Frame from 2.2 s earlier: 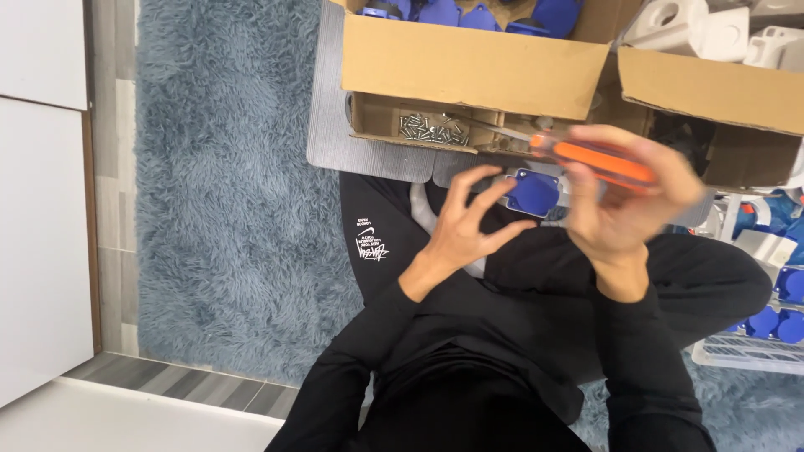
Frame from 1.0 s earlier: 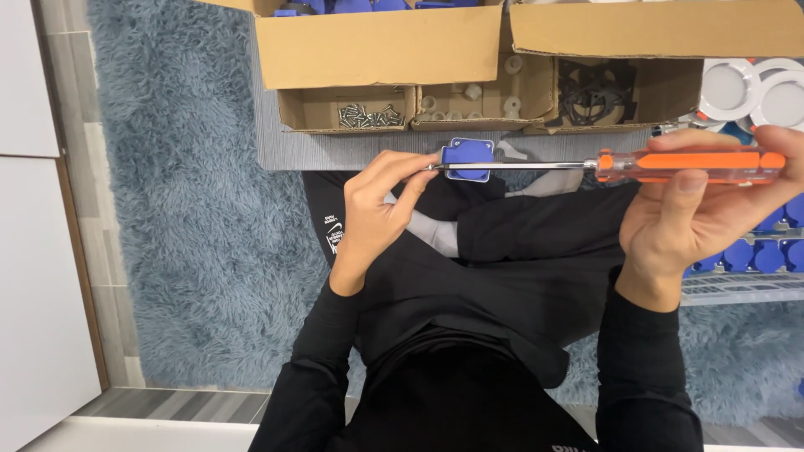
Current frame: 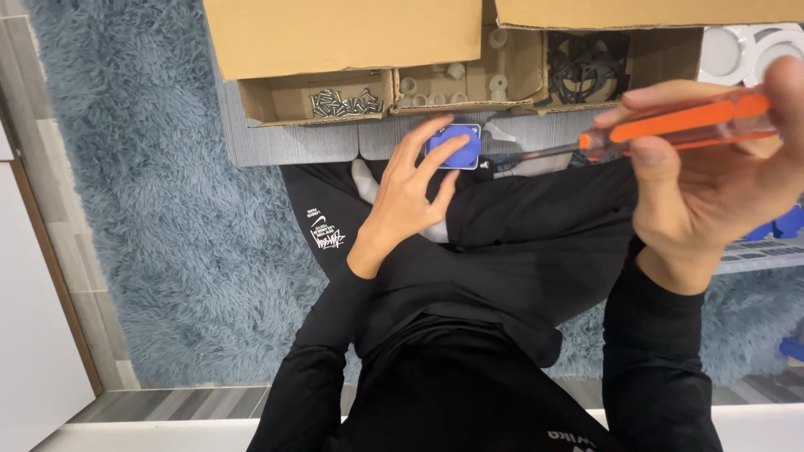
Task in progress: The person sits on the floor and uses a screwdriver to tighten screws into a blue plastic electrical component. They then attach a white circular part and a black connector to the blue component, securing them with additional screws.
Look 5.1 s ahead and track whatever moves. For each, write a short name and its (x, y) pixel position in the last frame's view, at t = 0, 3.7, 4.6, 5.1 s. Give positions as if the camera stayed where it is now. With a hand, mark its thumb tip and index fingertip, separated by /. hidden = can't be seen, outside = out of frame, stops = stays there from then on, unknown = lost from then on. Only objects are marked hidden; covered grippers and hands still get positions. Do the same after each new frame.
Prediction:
orange-handled screwdriver: (622, 138) hidden (564, 147) (563, 166)

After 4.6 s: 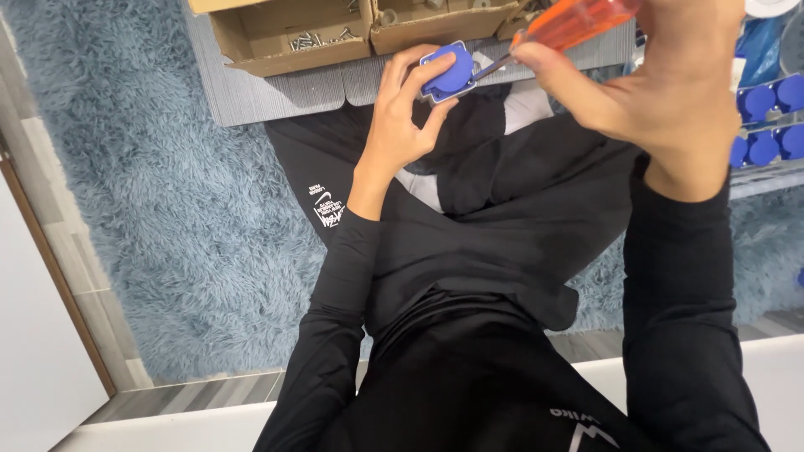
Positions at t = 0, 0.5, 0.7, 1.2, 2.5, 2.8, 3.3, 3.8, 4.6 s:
orange-handled screwdriver: (546, 34) (545, 41) (542, 43) (539, 40) (538, 26) (539, 23) (537, 47) (520, 53) (526, 52)
right hand: (519, 44)/outside (560, 65)/outside (542, 68)/outside (500, 58)/outside (557, 59)/outside (509, 40)/outside (455, 31)/outside (534, 83)/(512, 18) (523, 81)/(520, 1)

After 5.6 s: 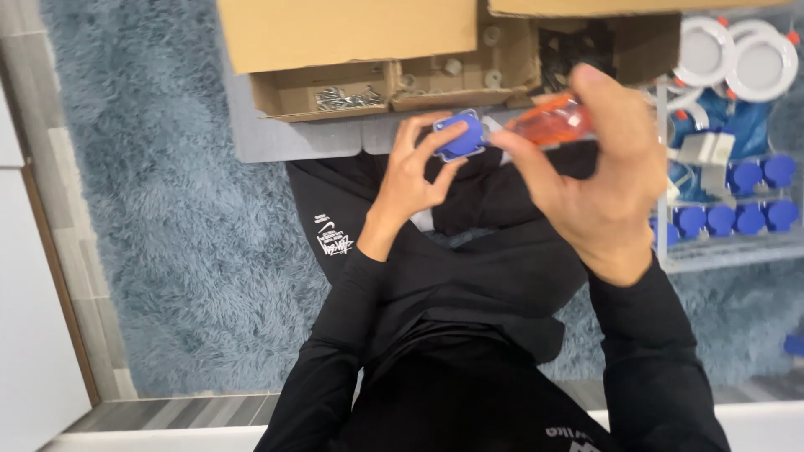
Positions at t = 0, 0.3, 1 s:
orange-handled screwdriver: (534, 127) (626, 144) (449, 99)
right hand: (502, 125)/(586, 79) (699, 154)/(671, 127) (488, 100)/(517, 84)

